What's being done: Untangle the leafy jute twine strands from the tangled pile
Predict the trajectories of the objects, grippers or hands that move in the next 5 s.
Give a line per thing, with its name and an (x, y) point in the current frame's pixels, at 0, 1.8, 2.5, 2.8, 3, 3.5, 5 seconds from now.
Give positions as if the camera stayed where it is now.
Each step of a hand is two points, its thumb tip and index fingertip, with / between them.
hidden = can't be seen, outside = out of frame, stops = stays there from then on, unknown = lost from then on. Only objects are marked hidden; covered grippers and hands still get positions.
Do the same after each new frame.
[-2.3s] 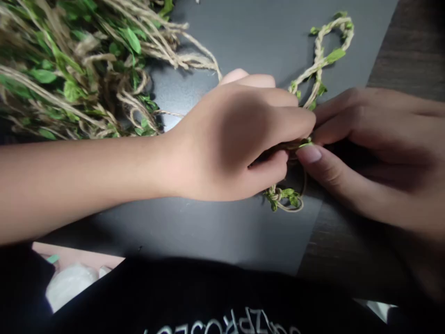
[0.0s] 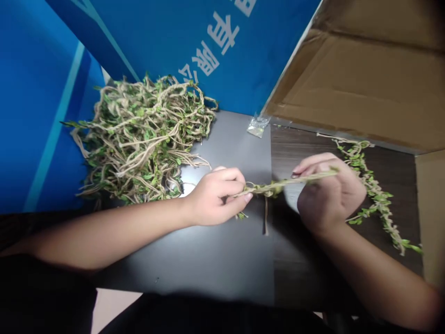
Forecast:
braided leafy jute twine strand: (268, 189) (225, 132) (221, 137) stops
braided leafy jute twine strand: (384, 212) hidden (279, 202) (269, 204) (263, 208) (264, 204) (256, 204)
left hand: (250, 196)/(229, 206) (240, 186)/(236, 155) (259, 206)/(252, 213) (256, 204)/(249, 212) (256, 202)/(251, 206) (261, 216)/(253, 205) (250, 203)/(246, 207)

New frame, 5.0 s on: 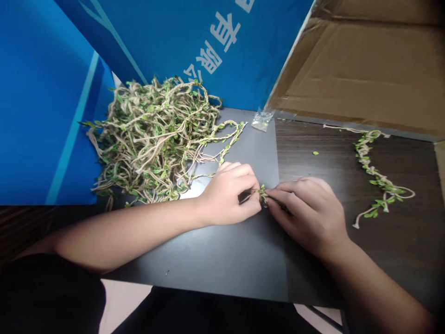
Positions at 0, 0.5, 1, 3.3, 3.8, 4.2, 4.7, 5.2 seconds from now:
braided leafy jute twine strand: (264, 195) (262, 194) (262, 174) (279, 170) (272, 160) (275, 167) (269, 165) (273, 164)
left hand: (257, 194)/(253, 197) (256, 190)/(253, 196) (247, 172)/(244, 179) (241, 164)/(246, 168) (232, 162)/(237, 153) (266, 179)/(275, 155) (258, 166)/(259, 165) (257, 171)/(265, 152)
right hand: (270, 201)/(270, 195) (269, 199)/(266, 195) (264, 171)/(261, 170) (283, 157)/(279, 168) (273, 168)/(271, 159) (272, 168)/(269, 162) (269, 175)/(262, 168) (270, 174)/(268, 174)

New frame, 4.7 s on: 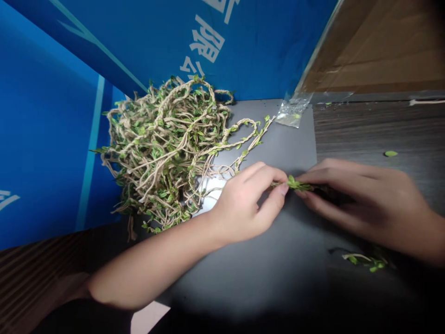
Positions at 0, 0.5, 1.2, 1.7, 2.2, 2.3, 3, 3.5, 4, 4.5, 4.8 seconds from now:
braided leafy jute twine strand: (306, 187) (313, 189) (309, 195) (320, 225) (306, 214) (306, 213) (305, 223) (306, 225) (307, 228) (309, 226) (310, 227)
left hand: (287, 189)/(289, 187) (286, 200)/(299, 177) (302, 204)/(297, 197) (289, 201)/(293, 205) (278, 191)/(280, 195) (279, 191)/(281, 195) (278, 196)/(279, 200) stops
right hand: (305, 199)/(293, 190) (306, 197)/(303, 197) (309, 198)/(311, 211) (300, 210)/(314, 222) (299, 193)/(293, 197) (298, 193)/(296, 197) (294, 199)/(292, 199) (297, 199)/(294, 201) (295, 201)/(293, 201) (300, 199)/(299, 202) (294, 201)/(293, 200)

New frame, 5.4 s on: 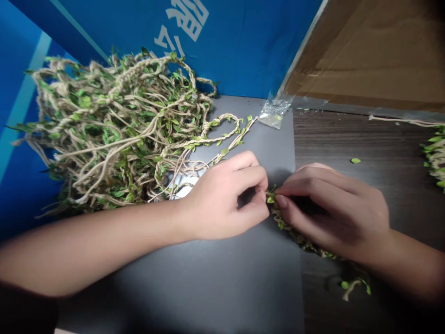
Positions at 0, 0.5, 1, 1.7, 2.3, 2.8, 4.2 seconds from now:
right hand: (280, 201)/(279, 204) (276, 203)/(279, 206) (279, 206)/(282, 211) (275, 203)/(278, 204) (277, 204)/(281, 205) (275, 205)/(281, 209) (277, 208)/(285, 212)

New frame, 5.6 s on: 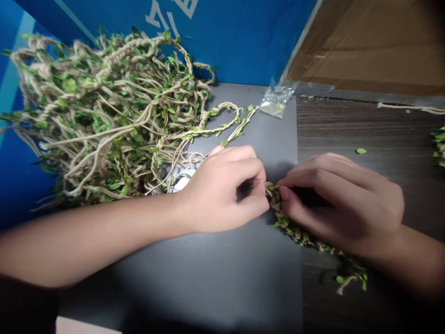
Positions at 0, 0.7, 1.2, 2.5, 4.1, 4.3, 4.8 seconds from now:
braided leafy jute twine strand: (289, 228) (291, 224) (293, 212) (291, 210) (289, 205) (290, 203) (284, 198)
left hand: (258, 188)/(255, 194) (258, 188)/(257, 194) (256, 185)/(257, 192) (256, 185)/(258, 193) (256, 183)/(256, 192) (256, 182)/(256, 191) (255, 177)/(253, 186)
right hand: (281, 192)/(284, 192) (276, 190)/(276, 190) (288, 181)/(290, 185) (284, 181)/(283, 183) (285, 186)/(286, 185) (296, 189)/(297, 191) (305, 204)/(299, 213)

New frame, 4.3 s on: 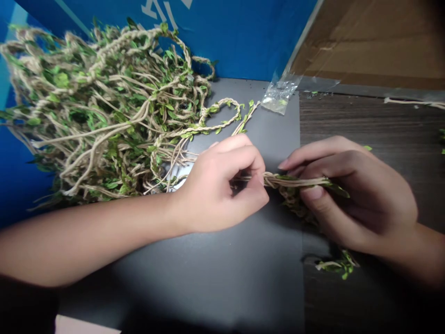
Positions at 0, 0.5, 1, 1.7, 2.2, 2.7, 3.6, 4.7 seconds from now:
braided leafy jute twine strand: (293, 202) (287, 197) (291, 201) (284, 196) (280, 192) (288, 189) (280, 190) (278, 185)
left hand: (257, 180)/(257, 189) (256, 175)/(255, 184) (260, 173)/(250, 185) (258, 175)/(248, 190) (245, 156)/(239, 173) (249, 155)/(246, 170) (282, 194)/(276, 194) (295, 202)/(286, 175)
right hand: (299, 188)/(301, 190) (309, 204)/(303, 212) (323, 165)/(321, 203) (295, 159)/(304, 180) (379, 242)/(371, 246) (312, 230)/(307, 237) (272, 195)/(278, 190) (274, 199)/(272, 200)

